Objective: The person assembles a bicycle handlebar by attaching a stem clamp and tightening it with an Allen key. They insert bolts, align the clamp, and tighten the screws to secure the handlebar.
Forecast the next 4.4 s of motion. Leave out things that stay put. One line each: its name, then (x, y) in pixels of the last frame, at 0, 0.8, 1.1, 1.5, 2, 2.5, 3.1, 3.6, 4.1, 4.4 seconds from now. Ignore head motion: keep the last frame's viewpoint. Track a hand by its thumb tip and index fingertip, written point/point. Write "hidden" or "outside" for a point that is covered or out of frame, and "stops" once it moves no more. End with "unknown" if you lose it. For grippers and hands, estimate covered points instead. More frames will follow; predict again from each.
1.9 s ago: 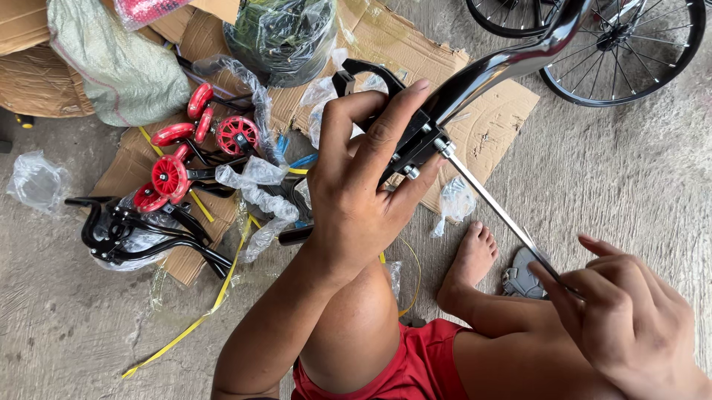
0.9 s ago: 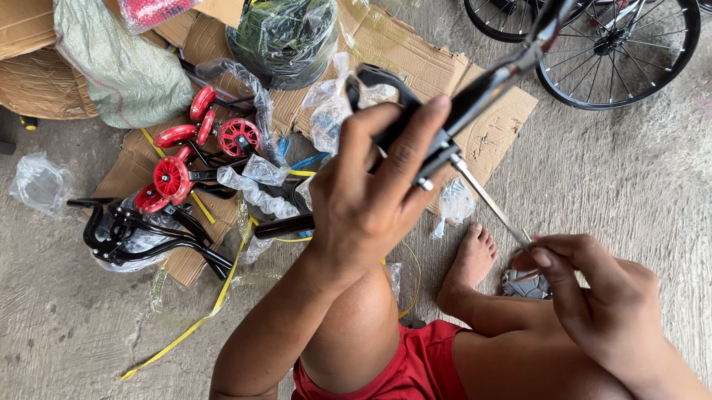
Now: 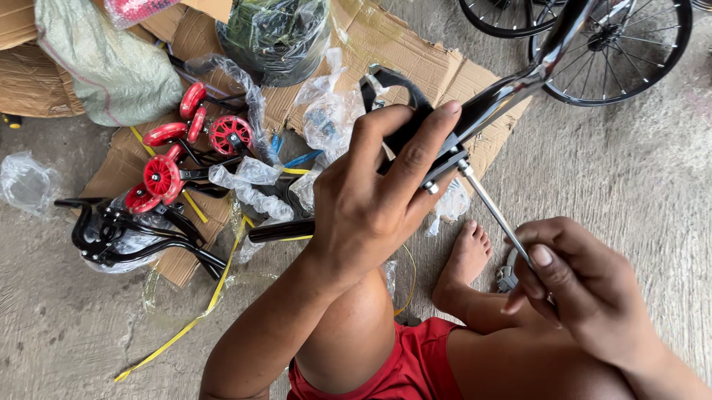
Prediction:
black handlebar with stem clamp: (447, 136) (446, 142) (433, 128) (426, 134) (428, 120) (430, 128) (420, 116) (396, 164) (387, 330) (384, 334)
long silver Allen key: (504, 226) (519, 242) (494, 199) (506, 203) (503, 198) (498, 200) (488, 194) (630, 248) (596, 306) (532, 357)
left hand: (444, 166)/(444, 115) (448, 175)/(436, 123) (448, 155)/(424, 92) (438, 159)/(411, 106) (433, 149)/(415, 94) (439, 154)/(420, 97) (433, 140)/(407, 77) (406, 190)/(414, 151) (395, 358)/(394, 321) (387, 362)/(394, 332)
right hand: (542, 254)/(513, 245) (562, 270)/(535, 267) (528, 249)/(538, 227) (551, 246)/(535, 234) (534, 248)/(525, 229) (533, 246)/(530, 223) (518, 252)/(514, 216) (615, 260)/(603, 237) (556, 296)/(568, 275) (510, 374)/(528, 337)

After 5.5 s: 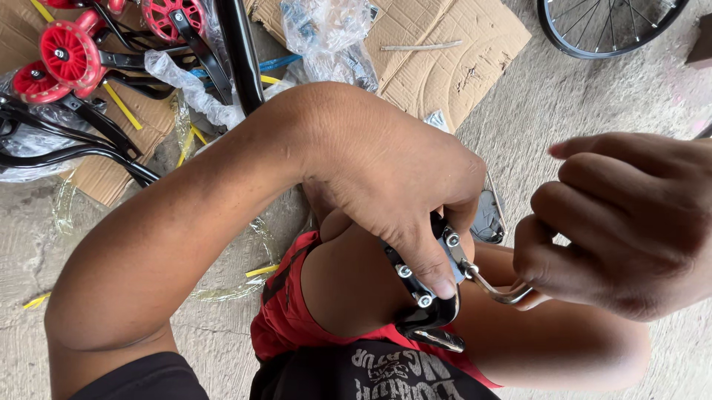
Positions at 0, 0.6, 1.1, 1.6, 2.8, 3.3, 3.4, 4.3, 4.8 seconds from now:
black handlebar with stem clamp: (432, 264) (447, 264) (453, 242) (662, 5) outside (606, 74) (598, 80) (562, 30) (622, 54)
long silver Allen key: (525, 287) (549, 260) (528, 234) outside (543, 49) (586, 138) (598, 141) (679, 72) (598, 99)
left hand: (442, 301)/(448, 258) (453, 288)/(458, 259) (470, 258)/(404, 227) (689, 40)/outside outside (631, 106)/(610, 58) (618, 119)/(602, 72) (550, 65)/outside (607, 78)/(653, 16)
right hand: (511, 293)/(548, 236) (545, 290)/(570, 223) (544, 247)/(568, 250) outside/(635, 164) (522, 126)/(515, 95) (481, 191)/(495, 171) (488, 195)/(503, 181) outside (619, 106)/(573, 93)

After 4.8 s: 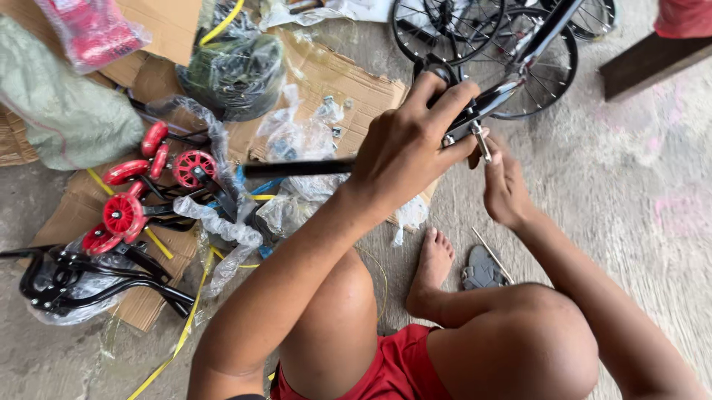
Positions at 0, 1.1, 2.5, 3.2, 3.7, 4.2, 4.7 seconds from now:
black handlebar with stem clamp: (462, 120) (453, 98) (445, 84) (452, 90) (438, 106) (401, 107) (249, 140)
long silver Allen key: (485, 151) (448, 220) (469, 121) hidden hidden hidden hidden
left hand: (465, 137)/(463, 93) (445, 119)/(463, 81) (458, 103)/(450, 52) (450, 89)/(466, 46) (444, 119)/(446, 64) (417, 130)/(413, 85) (250, 131)/(253, 136)
right hand: (496, 153)/(470, 151) (559, 199)/(512, 208) (485, 164)/(462, 141) (462, 210)/(434, 228) (472, 214)/(485, 163) (458, 207)/(454, 188) (386, 201)/(392, 189)

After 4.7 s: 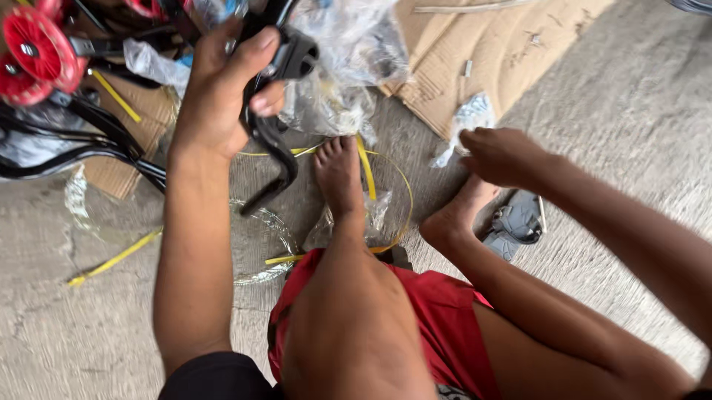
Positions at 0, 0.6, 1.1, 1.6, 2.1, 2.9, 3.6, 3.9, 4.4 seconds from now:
black handlebar with stem clamp: (261, 56) (244, 133) (230, 130) (248, 142) (273, 150) stops
small silver bolt: (467, 69) hidden hidden hidden (310, 146) (315, 149) (321, 153) (322, 152) (317, 147)
left hand: (264, 39)/(268, 41) (255, 129)/(255, 118) (249, 127)/(226, 101) (261, 140)/(256, 120) (282, 149)/(280, 124) (290, 150)/(281, 124) (291, 149)/(278, 121) (292, 149)/(280, 119) (287, 149)/(272, 120)
right hand: (446, 161)/(458, 140) (308, 131)/(302, 117) unknown

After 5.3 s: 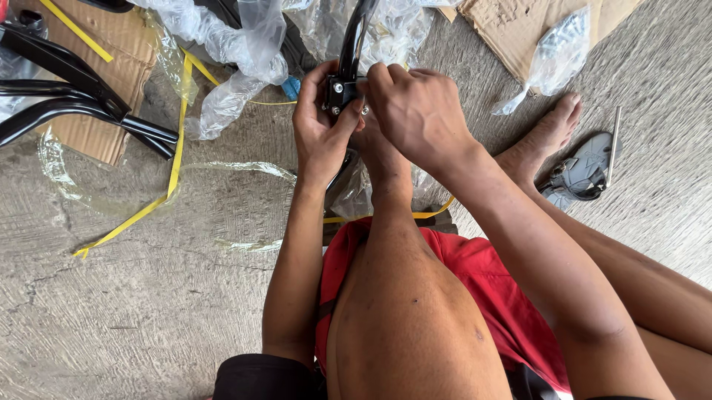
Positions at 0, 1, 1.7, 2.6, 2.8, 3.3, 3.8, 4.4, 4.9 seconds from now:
black handlebar with stem clamp: (344, 94) (342, 95) (326, 93) (301, 97) (307, 101) (315, 102) (300, 102) (12, 160) outside
long silver Allen key: hidden hidden hidden hidden hidden hidden hidden (317, 71) (702, 268)
small silver bolt: hidden (365, 87) (349, 84) hidden hidden hidden hidden hidden hidden
left hand: (367, 87)/(342, 45) (366, 88)/(338, 41) (352, 88)/(310, 45) (329, 77)/(278, 38) (334, 79)/(287, 43) (345, 100)/(314, 56) (331, 110)/(300, 72) (57, 175)/outside outside
right hand: (351, 87)/(372, 77) (348, 87)/(373, 82) (329, 90)/(351, 69) (286, 70)/(304, 67) (289, 63)/(312, 66) (297, 51)/(308, 55) (309, 82)/(310, 51) (328, 98)/(314, 61) (701, 325)/(710, 308)

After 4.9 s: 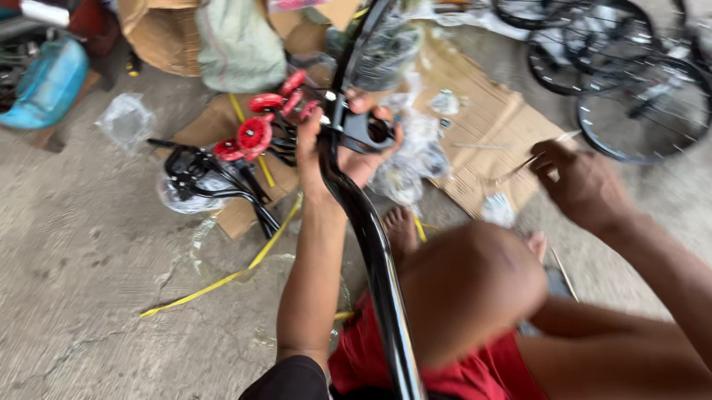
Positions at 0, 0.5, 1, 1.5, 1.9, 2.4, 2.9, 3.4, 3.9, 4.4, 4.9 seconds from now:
black handlebar with stem clamp: (337, 124) (504, 349) (495, 338) (486, 341) (496, 328) (518, 303) (514, 313) (511, 319) (519, 316) stops
long silver Allen key: (532, 162) outside outside outside outside (623, 363) (674, 352) (593, 306) (603, 293) (608, 290) (606, 286)
left hand: (314, 111)/(348, 98) (483, 347)/(528, 344) (481, 316)/(519, 378) (483, 312)/(511, 354) (489, 332)/(507, 319) (528, 296)/(532, 293) (526, 313)/(528, 307) (519, 338)/(524, 317) (527, 335)/(531, 315) (527, 335)/(531, 317) (526, 318)/(529, 321)
right hand: (535, 170)/(525, 154) outside outside outside outside (614, 380)/(612, 379) (638, 338)/(637, 331) (609, 300)/(608, 302) (613, 289)/(629, 267) (620, 288)/(623, 259) (630, 283)/(625, 257)

